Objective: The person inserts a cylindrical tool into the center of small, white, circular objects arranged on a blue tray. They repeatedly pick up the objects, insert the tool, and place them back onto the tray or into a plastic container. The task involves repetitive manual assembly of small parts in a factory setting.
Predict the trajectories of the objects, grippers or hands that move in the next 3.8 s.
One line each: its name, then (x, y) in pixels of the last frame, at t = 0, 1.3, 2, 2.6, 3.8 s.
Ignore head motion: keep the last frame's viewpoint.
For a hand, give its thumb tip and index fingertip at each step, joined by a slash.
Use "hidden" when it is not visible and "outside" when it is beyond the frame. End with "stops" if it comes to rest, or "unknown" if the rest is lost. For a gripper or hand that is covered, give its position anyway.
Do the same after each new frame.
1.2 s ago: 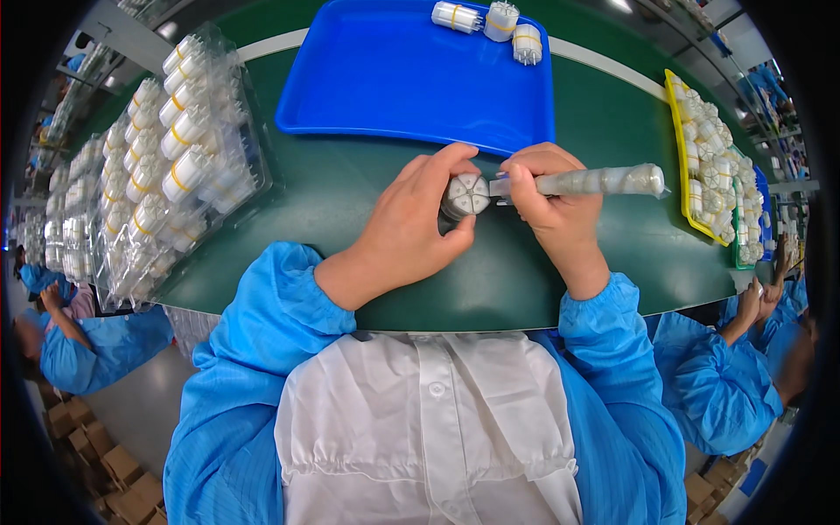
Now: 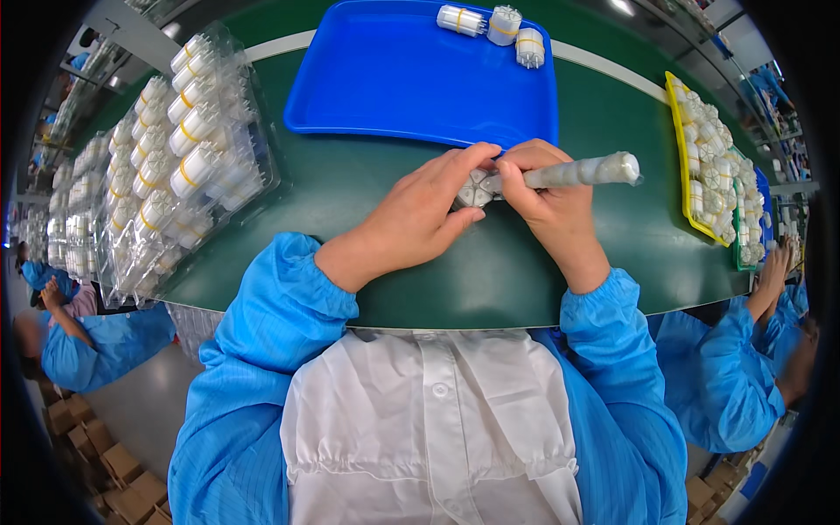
grey syringe-like applicator tool: (567, 173) (568, 191) (587, 181) (595, 174) (578, 182)
banded bundle of white parts: (475, 188) (381, 159) stops
banded bundle of white parts: (461, 20) (464, 28) (490, 190) stops
left hand: (480, 216)/(495, 146) (445, 38)/(455, 9) (491, 212)/(493, 165) (489, 206)/(499, 152) (489, 206)/(495, 154)
right hand: (498, 169)/(501, 171) (513, 166)/(525, 172) (521, 168)/(526, 173) (528, 161)/(532, 169) (517, 167)/(523, 174)

